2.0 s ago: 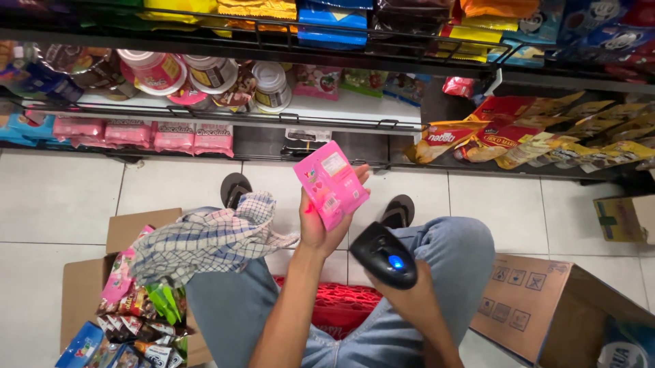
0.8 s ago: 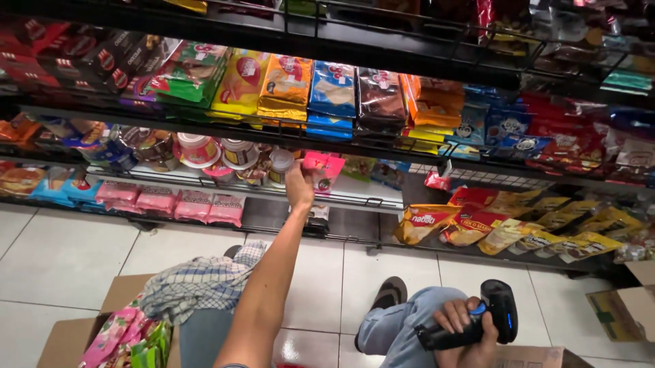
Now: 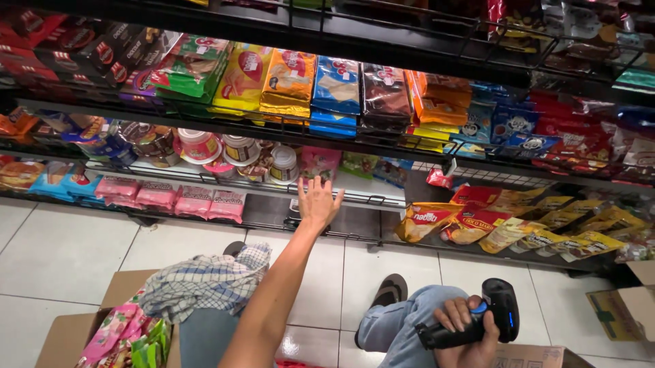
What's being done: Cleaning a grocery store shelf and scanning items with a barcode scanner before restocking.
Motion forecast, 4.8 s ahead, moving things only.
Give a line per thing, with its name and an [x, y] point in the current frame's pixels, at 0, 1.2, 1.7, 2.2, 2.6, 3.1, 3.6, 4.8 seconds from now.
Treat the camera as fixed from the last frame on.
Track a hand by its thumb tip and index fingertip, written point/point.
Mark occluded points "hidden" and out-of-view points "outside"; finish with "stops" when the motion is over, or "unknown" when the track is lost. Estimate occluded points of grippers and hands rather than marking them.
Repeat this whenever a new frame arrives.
pink Yupi candy pouch: [319, 165] [307, 170] stops
pink Yupi candy pouch: [111, 331] [111, 331] [111, 331] [110, 339] [78, 342] [154, 222] [298, 223] [287, 251]
black barcode scanner: [481, 317] [420, 304] [406, 319] stops
checkered cleaning cloth: [205, 283] [205, 283] [205, 283] [205, 283] [213, 291] [295, 250] [275, 245] [304, 231]
left hand: [343, 190]/[328, 184] [322, 246]/[323, 224] [92, 333]/[104, 327] [109, 350]/[122, 358] [81, 345]/[81, 343] [92, 241]/[128, 211] [240, 235]/[279, 227] [242, 237]/[289, 230]
right hand: [493, 314]/[476, 308] [431, 336]/[445, 294] unknown

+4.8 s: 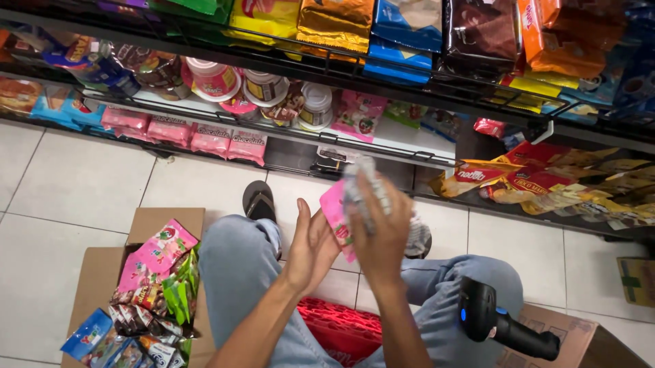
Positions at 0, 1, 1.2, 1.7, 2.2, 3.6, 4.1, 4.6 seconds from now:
pink Yupi candy pouch: [342, 217] [331, 193] [329, 201] [328, 200] [315, 200] [319, 211] [316, 201] [315, 195]
checkered cleaning cloth: [368, 199] [338, 231] [350, 203] [366, 231] [343, 232] [363, 207] [342, 220] [325, 230]
left hand: [296, 202]/[346, 192] [271, 198]/[326, 188] [298, 202]/[331, 187] [318, 197]/[316, 178] [284, 187]/[329, 183] [310, 205]/[334, 180] [291, 188]/[326, 162] [291, 202]/[324, 174]
right hand: [355, 206]/[363, 177] [333, 256]/[318, 225] [339, 224]/[331, 193] [369, 214]/[367, 193] [338, 255]/[322, 229] [351, 220]/[345, 189] [334, 232]/[327, 203] [317, 260]/[300, 235]

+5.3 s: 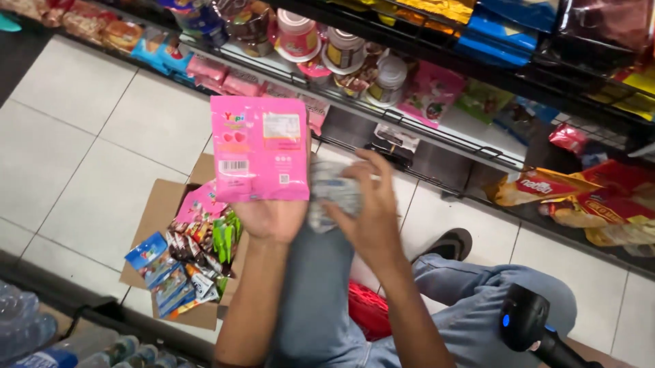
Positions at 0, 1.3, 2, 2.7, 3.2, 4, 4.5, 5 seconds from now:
pink Yupi candy pouch: [260, 148] [432, 189] [434, 137] [441, 95] [443, 100] [440, 96] stops
black barcode scanner: [535, 327] [456, 278] [539, 305] [532, 310] [533, 312] [538, 313] [528, 318] [538, 320]
checkered cleaning cloth: [334, 192] [308, 208] stops
left hand: [230, 165]/[259, 123] [418, 178]/[469, 164] [435, 143]/[432, 113] [431, 102]/[435, 75] [456, 141]/[458, 116] [467, 140]/[456, 115] [462, 150]/[456, 116] [452, 207]/[457, 169]
right hand: [332, 200]/[357, 171] [451, 305]/[450, 302] [521, 324]/[557, 310] [510, 327]/[559, 315] [507, 328]/[558, 317] [514, 328]/[563, 316] [509, 343]/[560, 309] [458, 325]/[522, 276]

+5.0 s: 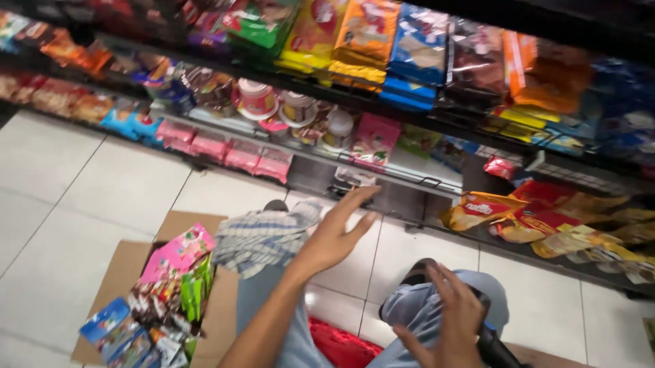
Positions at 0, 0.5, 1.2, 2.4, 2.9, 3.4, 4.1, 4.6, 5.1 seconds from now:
pink Yupi candy pouch: [186, 248] [186, 248] [171, 255] [212, 193] [225, 196] [216, 194] [366, 195] [366, 209] [356, 211]
checkered cleaning cloth: [264, 238] [264, 238] [264, 252] [324, 267] [340, 253] [355, 240] [380, 203] [357, 215] [363, 215]
left hand: [372, 218]/[373, 188] [126, 287]/[132, 277] [166, 264]/[148, 270] [233, 215]/[231, 206] [234, 215]/[229, 213] [213, 200]/[198, 200] [356, 208]/[366, 186] [331, 205]/[356, 206] [327, 204]/[355, 204]
right hand: [396, 327]/[436, 270] [255, 296]/[245, 250] [277, 284]/[284, 253] [336, 270]/[333, 248] unknown

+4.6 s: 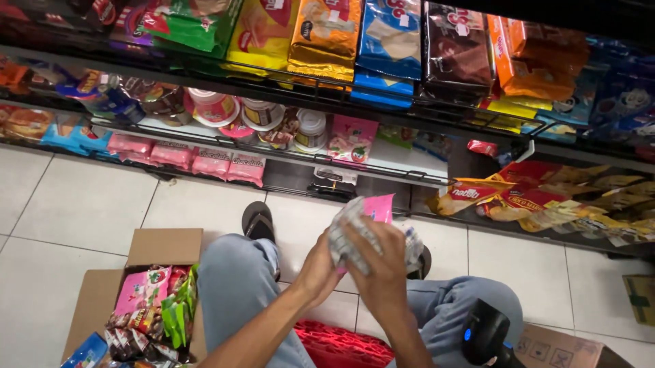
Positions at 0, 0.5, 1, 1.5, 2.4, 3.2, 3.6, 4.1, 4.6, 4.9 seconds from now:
pink Yupi candy pouch: [368, 225] [358, 229] [352, 220] [342, 212] [345, 216] [359, 233] [343, 213] [356, 231] [338, 235] [347, 244]
checkered cleaning cloth: [360, 237] [367, 236] [363, 234] [352, 248] [358, 252] [387, 218] [376, 230] [391, 243] [364, 234] [366, 227]
left hand: [331, 225]/[358, 221] [327, 224]/[356, 220] [314, 210]/[352, 207] [290, 204]/[342, 197] [290, 213]/[345, 203] [315, 222]/[356, 213] [303, 209]/[343, 197] [348, 231]/[349, 213] [319, 216]/[359, 215] [331, 226]/[362, 225]
right hand: [353, 255]/[354, 220] [358, 259]/[356, 225] [352, 265]/[348, 234] [354, 277]/[339, 250] [354, 274]/[341, 244] [377, 236]/[381, 202] [370, 256]/[366, 226] [390, 249]/[394, 221] [355, 263]/[349, 228] [353, 256]/[348, 222]

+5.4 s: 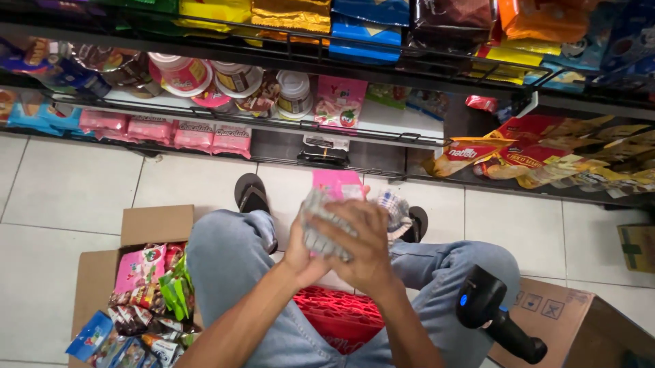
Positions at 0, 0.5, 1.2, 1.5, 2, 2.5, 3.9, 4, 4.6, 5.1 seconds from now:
pink Yupi candy pouch: [336, 204] [314, 201] [319, 205] [313, 211] [160, 226] [300, 211] [357, 202] [341, 195] [355, 107] [362, 112]
black barcode scanner: [491, 311] [491, 311] [491, 311] [491, 311] [491, 311] [441, 296] [443, 285] [466, 281] [479, 280] [480, 278]
checkered cleaning cloth: [333, 225] [348, 233] [343, 217] [336, 196] [264, 231] [230, 258] stops
left hand: [310, 201]/[346, 198] [286, 184]/[338, 171] [291, 189]/[337, 175] [290, 199]/[326, 186] [97, 250]/[159, 170] [253, 209]/[315, 171] [329, 195]/[372, 181] [320, 189]/[351, 173] [340, 100]/[336, 90] [348, 124]/[341, 100]
right hand: [329, 247]/[317, 214] [345, 260]/[328, 236] [337, 232]/[333, 197] [331, 218]/[324, 183] [267, 249]/[271, 212] [411, 329]/[443, 268] [435, 318]/[458, 280] [451, 311]/[480, 278] [465, 306]/[496, 280] [464, 301]/[497, 276]

